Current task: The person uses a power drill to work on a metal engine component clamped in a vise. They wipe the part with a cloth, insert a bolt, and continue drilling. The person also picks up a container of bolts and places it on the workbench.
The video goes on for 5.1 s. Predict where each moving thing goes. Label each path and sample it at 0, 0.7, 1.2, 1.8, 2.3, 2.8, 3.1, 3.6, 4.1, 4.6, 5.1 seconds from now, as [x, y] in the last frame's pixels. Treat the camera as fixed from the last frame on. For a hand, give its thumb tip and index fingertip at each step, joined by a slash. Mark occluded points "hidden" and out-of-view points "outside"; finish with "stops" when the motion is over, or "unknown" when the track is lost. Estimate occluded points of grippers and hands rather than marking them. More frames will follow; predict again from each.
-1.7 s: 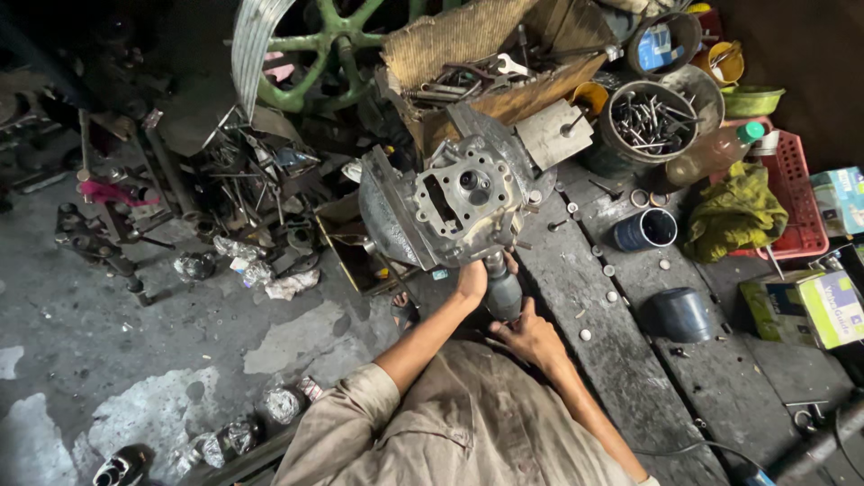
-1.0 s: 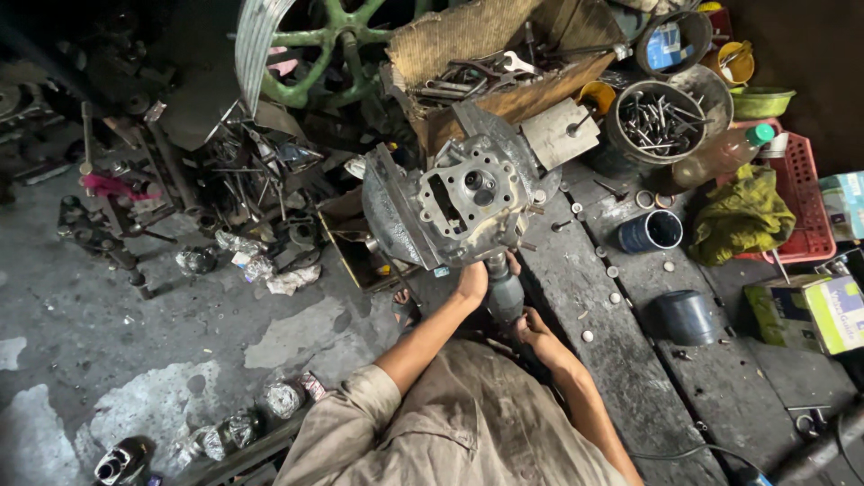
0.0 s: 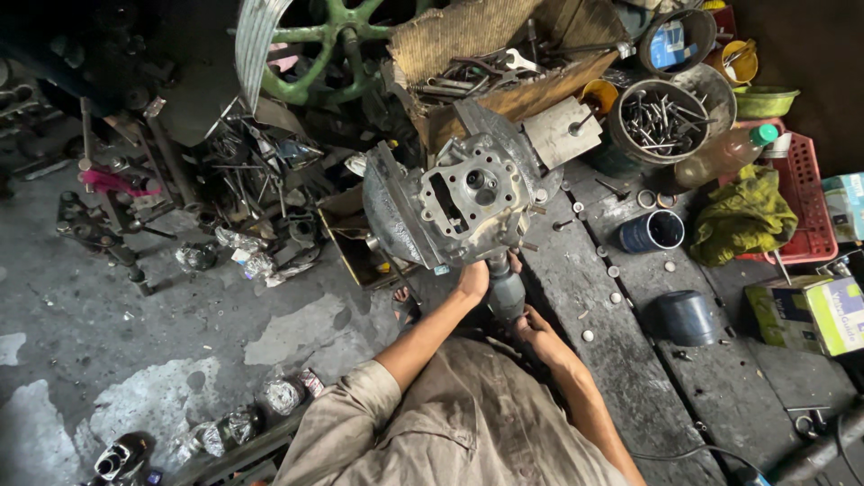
left hand: [482, 236]/[512, 247] [484, 237]/[514, 251] [484, 235]/[515, 245] [488, 235]/[516, 245] [486, 235]/[516, 242] [484, 235]/[512, 249] [496, 239]/[516, 250] [487, 230]/[511, 243] [486, 233]/[514, 229] [480, 233]/[513, 228] [483, 233]/[513, 236]

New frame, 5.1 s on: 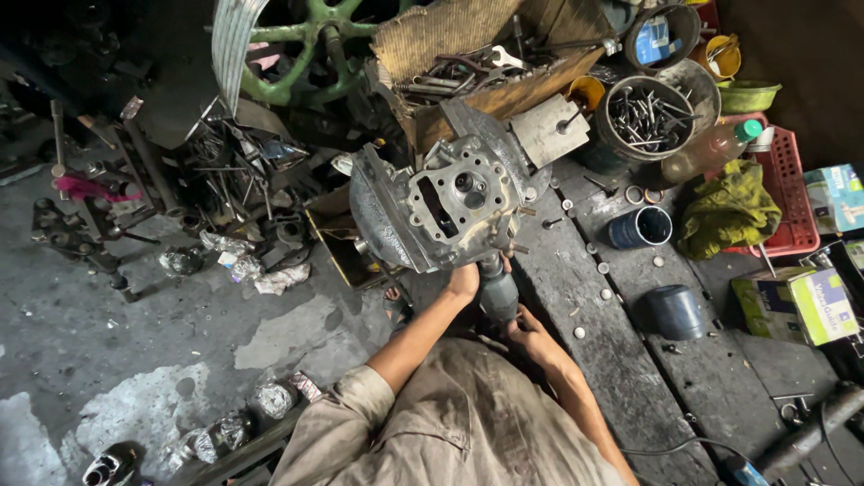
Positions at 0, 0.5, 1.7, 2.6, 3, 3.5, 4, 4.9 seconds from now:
left hand: [473, 233]/[504, 236] [480, 231]/[505, 232] [478, 229]/[499, 230] [469, 248]/[497, 248] [472, 249]/[500, 252] stops
right hand: [506, 324]/[503, 306] [508, 322]/[506, 302] [506, 327]/[501, 305] [513, 323]/[515, 314] [515, 324]/[512, 314] [499, 329]/[500, 318] stops

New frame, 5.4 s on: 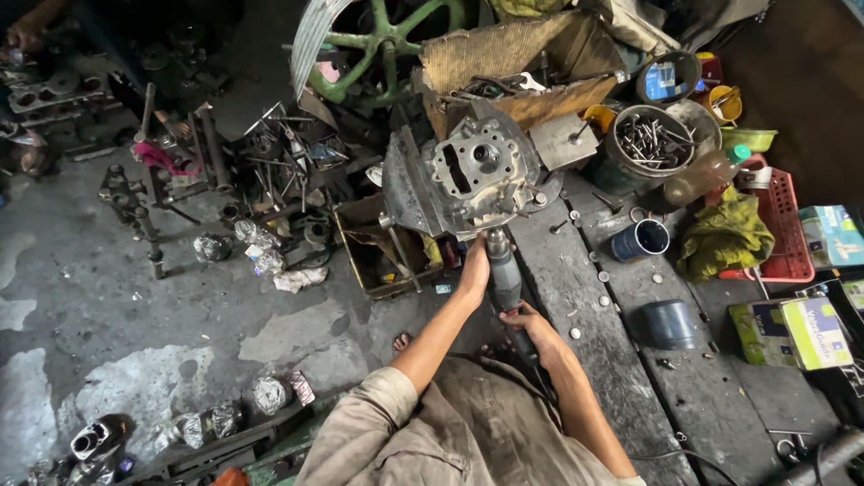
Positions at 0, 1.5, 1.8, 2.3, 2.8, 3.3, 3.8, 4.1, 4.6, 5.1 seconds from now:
left hand: [480, 232]/[503, 241] [472, 228]/[504, 241] [470, 227]/[503, 240] [475, 229]/[505, 244] [471, 228]/[501, 237] [473, 222]/[499, 229] stops

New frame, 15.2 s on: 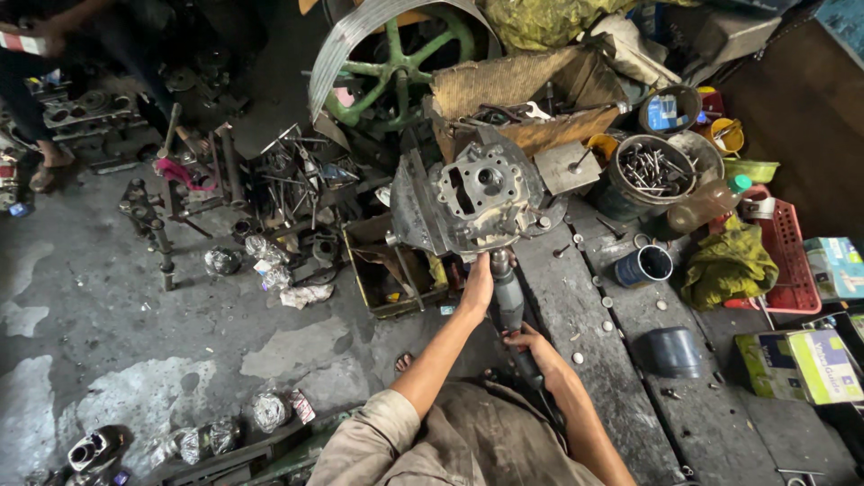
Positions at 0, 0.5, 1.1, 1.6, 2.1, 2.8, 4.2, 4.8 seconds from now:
grey corded power drill: [510, 305] [514, 310] [550, 305] [573, 278] stops
left hand: [483, 245]/[510, 258] [483, 246]/[509, 262] [526, 281]/[530, 270] [452, 306]/[458, 313] [426, 293]/[431, 300] [477, 261]/[486, 249] [446, 276]/[454, 270] [448, 155]/[454, 144]
right hand: [510, 341]/[504, 333] [510, 344]/[510, 333] [535, 348]/[535, 354] [599, 291]/[597, 297] [486, 240]/[480, 238] [487, 250]/[478, 236] [508, 242]/[494, 234] [509, 224]/[499, 217]

